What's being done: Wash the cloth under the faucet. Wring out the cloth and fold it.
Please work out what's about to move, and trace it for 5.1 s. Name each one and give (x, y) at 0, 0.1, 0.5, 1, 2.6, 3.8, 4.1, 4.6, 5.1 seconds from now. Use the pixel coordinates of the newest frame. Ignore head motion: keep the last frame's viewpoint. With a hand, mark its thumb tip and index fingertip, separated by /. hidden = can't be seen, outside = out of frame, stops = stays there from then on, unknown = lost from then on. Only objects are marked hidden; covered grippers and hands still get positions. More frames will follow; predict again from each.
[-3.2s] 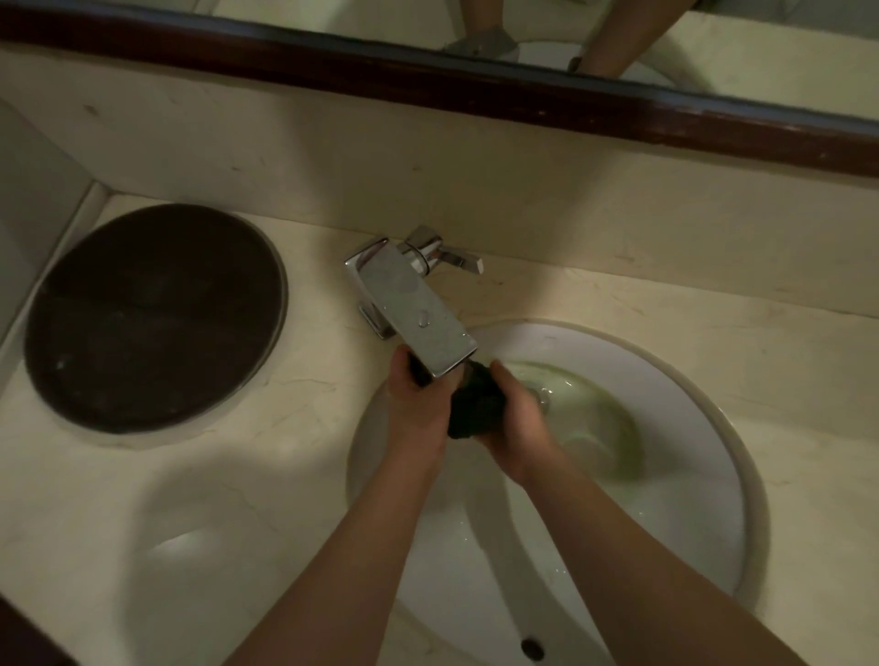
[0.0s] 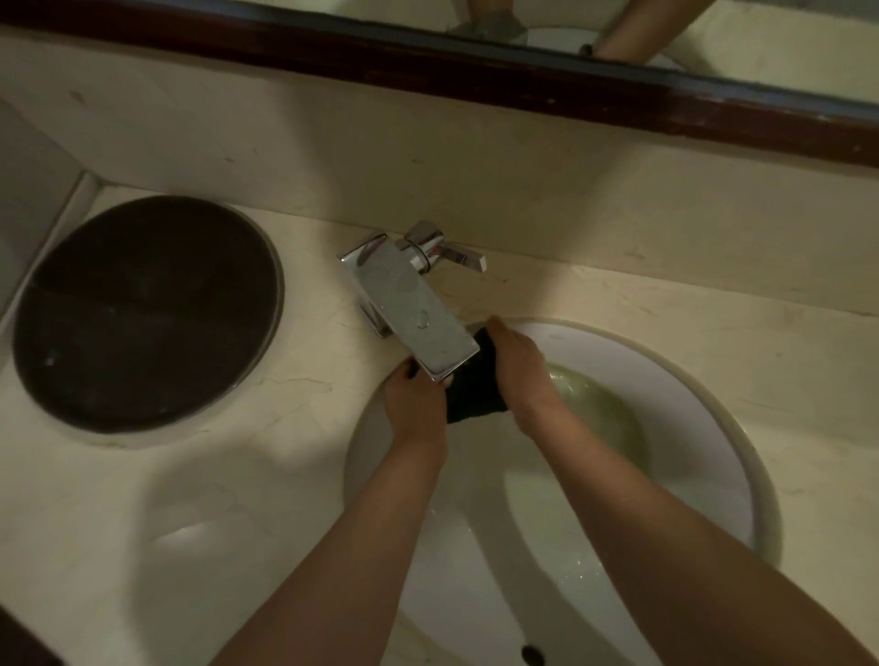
dark green cloth: (474, 384) (467, 406) (477, 419) (450, 420) (487, 372) (632, 504) (779, 553) (674, 540) (588, 449)
chrome faucet lever: (463, 255) (463, 255) (463, 255) (463, 255) (464, 257) (459, 280) stops
left hand: (427, 370)/(433, 360) (422, 363)/(449, 357) (468, 380)/(477, 385) (433, 364)/(451, 367) (466, 339)/(494, 333) (482, 481)/(532, 422) (799, 405)/(706, 339) outside/(814, 397) (501, 214)/(594, 191)
right hand: (479, 326)/(474, 347) (479, 331)/(471, 366) (466, 378)/(454, 393) (446, 365)/(443, 386) (497, 255)/(476, 250) (786, 390)/(738, 389) (845, 424)/(779, 359) (744, 452)/(726, 418) (718, 414)/(702, 444)

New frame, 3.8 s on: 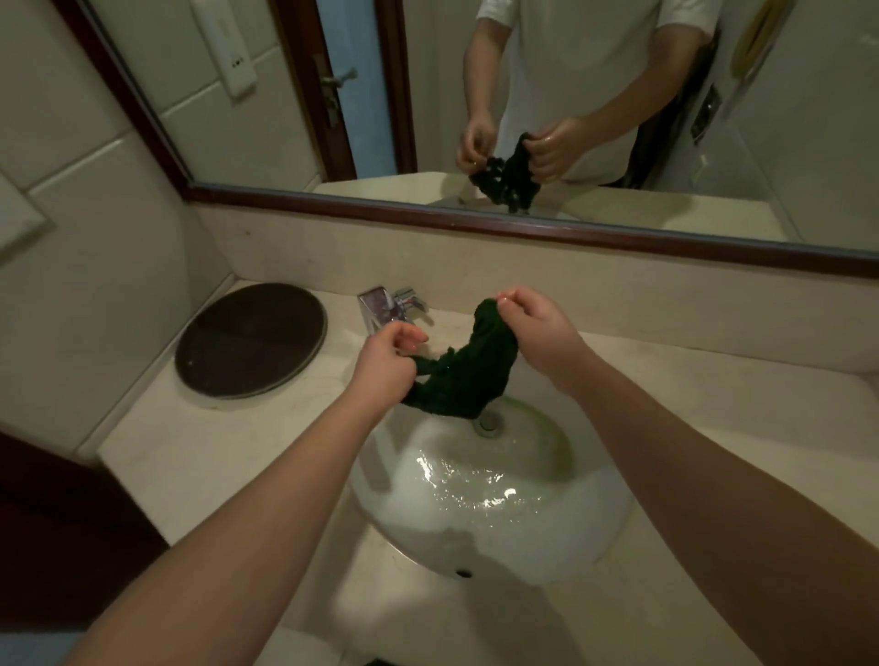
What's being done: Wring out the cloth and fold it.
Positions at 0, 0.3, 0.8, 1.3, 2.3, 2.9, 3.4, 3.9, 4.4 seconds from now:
dark green cloth: (470, 371) (493, 347) (462, 353) (443, 337) (489, 289) (494, 321) (476, 338) (472, 358) (468, 377)
left hand: (408, 371)/(429, 340) (468, 279)/(470, 282) (495, 281)/(479, 282) (394, 238)/(407, 227) (530, 346)/(522, 314) (483, 282)/(496, 272) (447, 340)/(449, 292) (473, 324)/(473, 313) (436, 380)/(438, 389)
right hand: (501, 299)/(487, 302) (473, 278)/(460, 267) (478, 312)/(487, 315) (511, 336)/(520, 364) (490, 201)/(484, 214) (591, 327)/(564, 357) (483, 343)/(448, 354) (443, 370)/(456, 379) (463, 387)/(480, 369)

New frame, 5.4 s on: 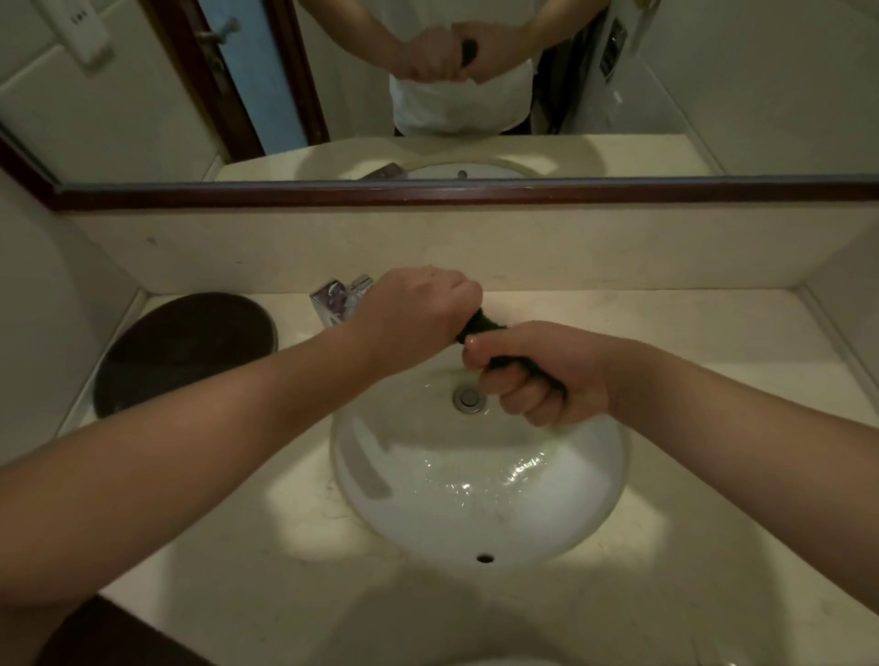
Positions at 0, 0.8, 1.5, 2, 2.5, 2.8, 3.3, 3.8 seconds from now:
dark green cloth: (483, 334) (459, 397) (459, 362) (459, 356) (454, 362) (460, 359) (470, 383) (462, 450)
left hand: (466, 304)/(456, 305) (451, 429)/(438, 421) (456, 356)/(446, 309) (465, 328)/(436, 324) (458, 395)/(445, 395) (464, 395)/(448, 371) (482, 419)/(465, 405) (453, 465)/(461, 453)
right hand: (460, 353)/(499, 359) (458, 403)/(449, 379) (446, 355)/(454, 392) (438, 396)/(473, 380) (458, 369)/(465, 364) (462, 358)/(472, 352) (464, 383)/(474, 388) (472, 456)/(473, 457)

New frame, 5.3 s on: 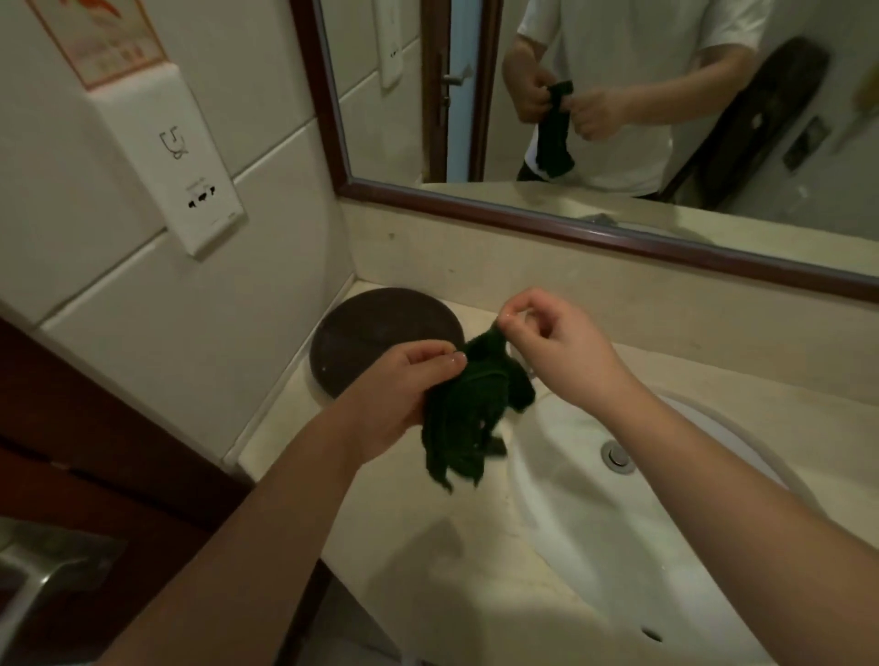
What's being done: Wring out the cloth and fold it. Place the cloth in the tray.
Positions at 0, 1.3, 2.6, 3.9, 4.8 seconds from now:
dark green cloth: (471, 405) (451, 374) (450, 387) (438, 450) (436, 481)
left hand: (470, 357)/(480, 369) (333, 288)/(347, 317) (443, 318)/(445, 339) (395, 480)/(402, 457) (414, 472)/(386, 458)
right hand: (499, 313)/(501, 326) (586, 320)/(551, 330) (517, 365)/(484, 353) (493, 487)/(493, 477) (456, 463)/(477, 463)

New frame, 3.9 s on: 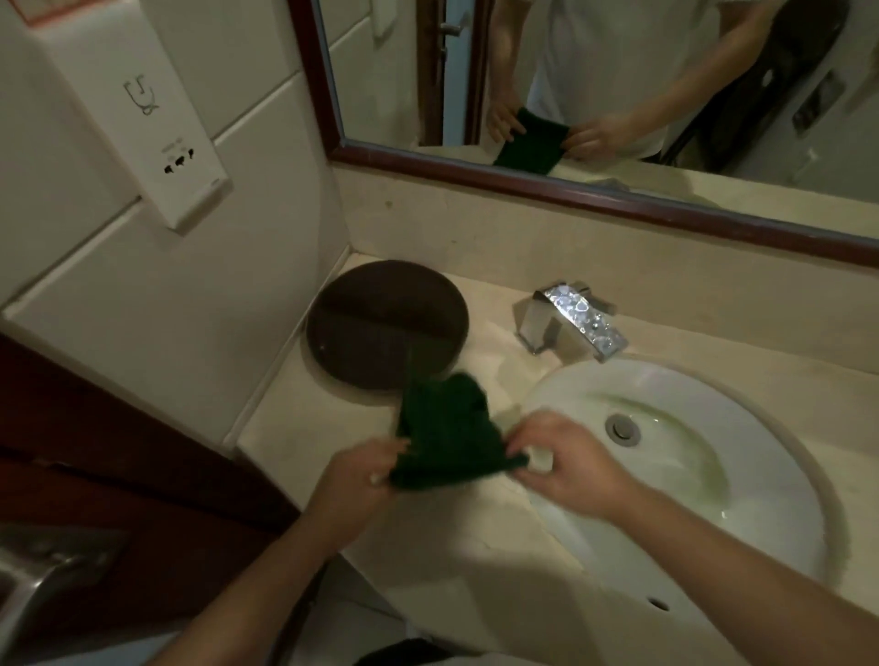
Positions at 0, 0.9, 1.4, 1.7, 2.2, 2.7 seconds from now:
dark green cloth: (448, 433) (443, 460) (430, 409) (417, 341) (420, 340) (411, 307)
left hand: (404, 464)/(409, 439) (421, 452)/(390, 438) (407, 408)/(392, 393) (400, 345)/(377, 340) (432, 362)/(412, 347) (390, 324)/(387, 314)
right hand: (506, 469)/(506, 459) (464, 443)/(484, 441) (450, 382)/(452, 369) (424, 304)/(424, 289) (447, 341)/(431, 319) (435, 310)/(432, 298)

